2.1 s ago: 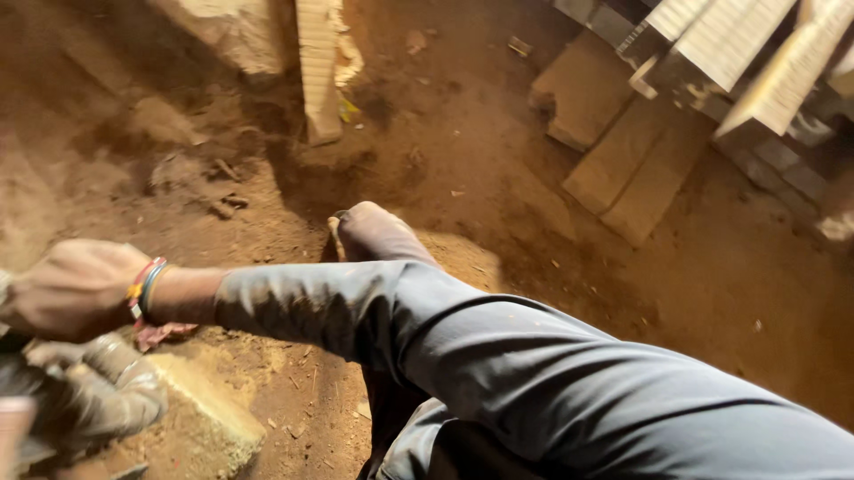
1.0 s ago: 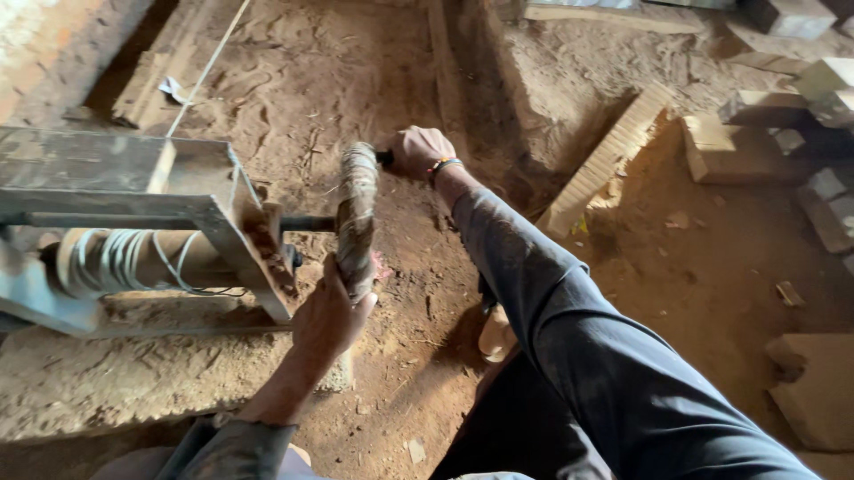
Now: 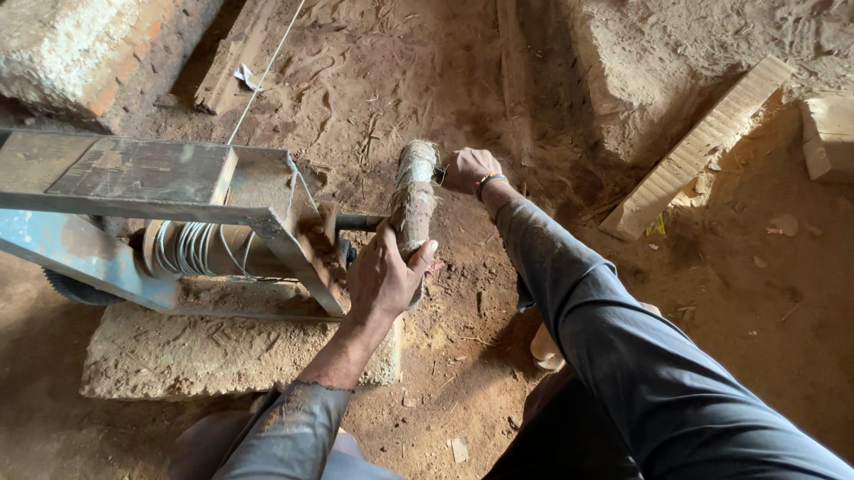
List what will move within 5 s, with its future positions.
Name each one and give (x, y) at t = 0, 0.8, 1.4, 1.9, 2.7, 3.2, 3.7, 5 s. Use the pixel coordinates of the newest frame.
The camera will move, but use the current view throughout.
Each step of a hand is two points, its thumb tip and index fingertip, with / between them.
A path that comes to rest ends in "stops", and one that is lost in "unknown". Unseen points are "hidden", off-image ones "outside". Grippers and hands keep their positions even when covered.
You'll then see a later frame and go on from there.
left hand: (429, 245)/(392, 218) (432, 244)/(387, 194) (421, 238)/(389, 186) (431, 222)/(393, 165) (424, 220)/(391, 175) (430, 227)/(393, 187) (427, 228)/(398, 182) (413, 160)/(401, 126)
right hand: (441, 174)/(456, 175) (431, 204)/(449, 197) (430, 214)/(445, 208) (428, 223)/(444, 217) (425, 258)/(446, 254) (425, 283)/(443, 275) (423, 290)/(442, 283) (438, 287)/(449, 280)

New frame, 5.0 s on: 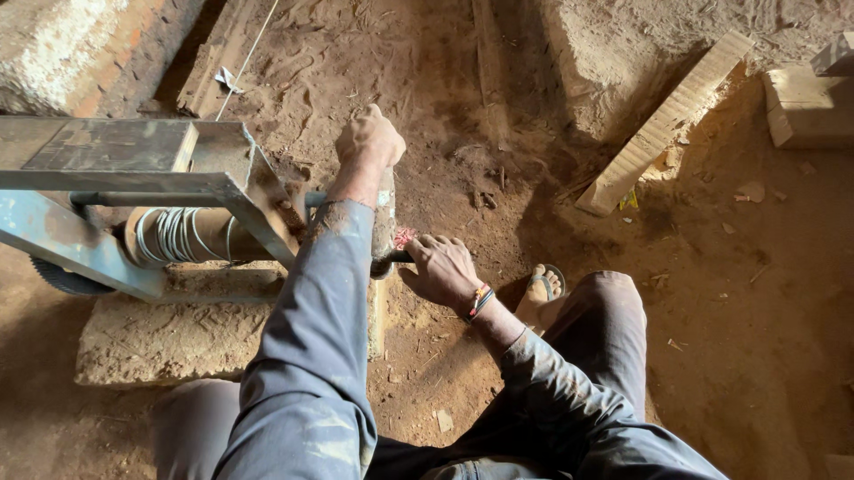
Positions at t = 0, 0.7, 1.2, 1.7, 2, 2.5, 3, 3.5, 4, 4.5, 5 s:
cloth-wrapped winch handwheel with crank handle: (383, 207) (390, 191) (387, 189) (388, 187) (375, 196) (377, 198) (379, 196) (385, 195) (389, 200) (390, 211) (389, 207)
left hand: (377, 148)/(364, 117) (398, 145)/(385, 142) (398, 113)/(388, 110) (388, 206)/(360, 188) (374, 261)/(348, 234) (367, 252)/(355, 230) (385, 261)/(354, 236) (395, 261)/(361, 242) (400, 214)/(360, 188) (398, 166)/(377, 175) (394, 174)/(370, 168)
right hand: (405, 265)/(416, 258) (401, 236)/(414, 218) (400, 224)/(415, 200) (395, 193)/(415, 183) (381, 177)/(410, 175) (394, 143)/(425, 154) (400, 133)/(426, 140) (401, 143)/(430, 139) (410, 166)/(430, 165) (407, 195)/(433, 201) (407, 211)/(430, 213)

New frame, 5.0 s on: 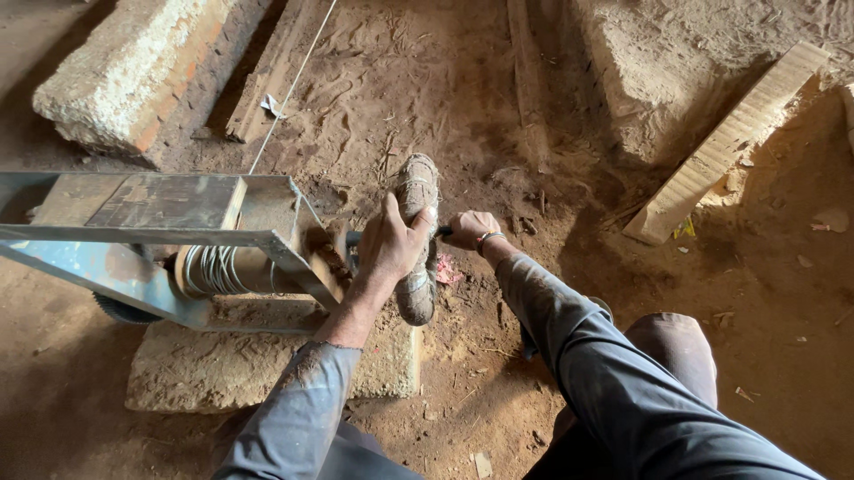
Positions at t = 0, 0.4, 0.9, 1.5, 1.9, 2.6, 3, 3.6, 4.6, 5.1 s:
left hand: (424, 210)/(399, 202) (426, 232)/(384, 201) (427, 243)/(384, 208) (427, 244)/(393, 209) (422, 234)/(387, 185) (413, 196)/(401, 159) (416, 183)/(405, 179) (437, 185)/(428, 184) unknown
right hand: (438, 237)/(462, 238) (439, 257)/(459, 255) (434, 289)/(454, 282) (432, 307)/(452, 300) (436, 309)/(452, 309) (442, 312)/(455, 314) (437, 308)/(451, 306) (430, 287)/(439, 272) unknown

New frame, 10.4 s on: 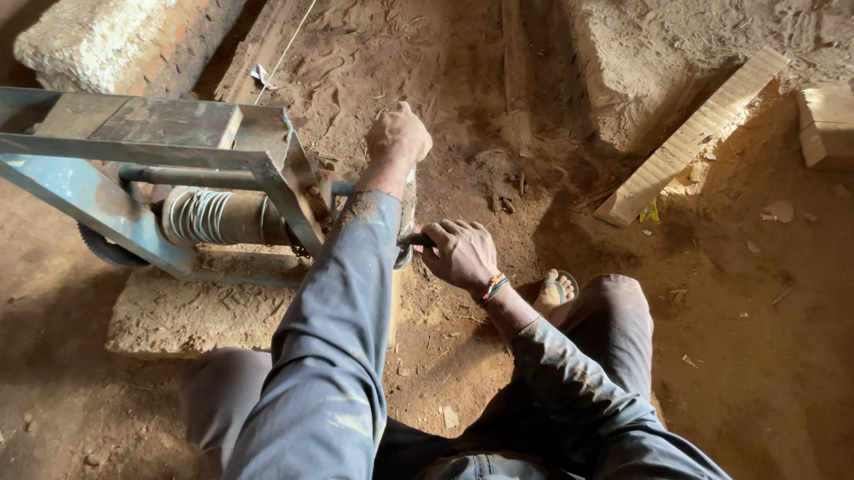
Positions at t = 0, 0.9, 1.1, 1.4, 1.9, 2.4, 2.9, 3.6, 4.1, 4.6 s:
left hand: (404, 136)/(394, 118) (410, 108)/(405, 116) (402, 116)/(395, 118) (379, 209)/(357, 191) (384, 255)/(368, 238) (403, 264)/(372, 250) (406, 256)/(376, 243) (409, 208)/(382, 205) (406, 165)/(393, 186) (400, 170)/(382, 181)
right hand: (423, 248)/(424, 234) (422, 186)/(438, 193) (412, 177)/(437, 188) (416, 165)/(440, 180) (408, 143)/(439, 159) (408, 128)/(441, 142) (410, 135)/(443, 143) (426, 151)/(445, 163) (421, 182)/(442, 187) (418, 229)/(435, 234)

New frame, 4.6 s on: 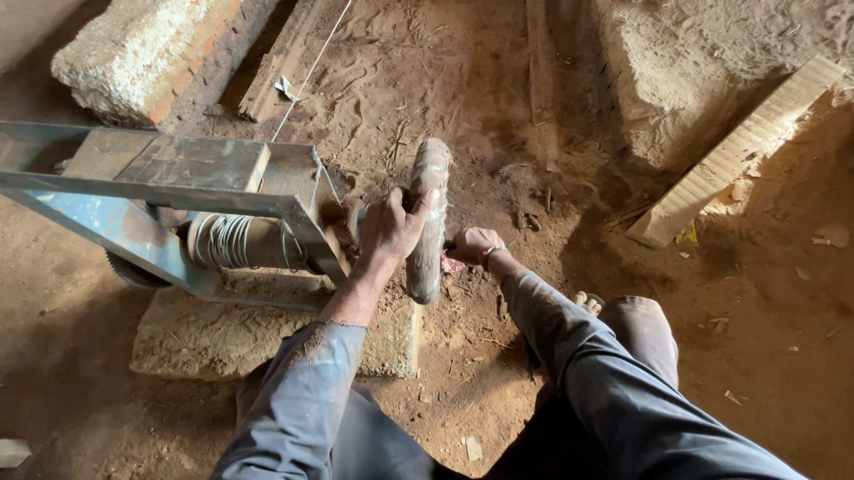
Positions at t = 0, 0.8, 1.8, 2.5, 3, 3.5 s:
left hand: (432, 195)/(411, 204) (457, 235)/(415, 186) (443, 157)/(428, 139) (452, 165)/(437, 165) (441, 135)/(425, 123) (419, 282)/(387, 242)
right hand: (445, 248)/(462, 252) (443, 286)/(459, 284) (448, 290)/(449, 273) (453, 261)/(464, 244) (447, 224)/(460, 217) (447, 167)/(474, 170)

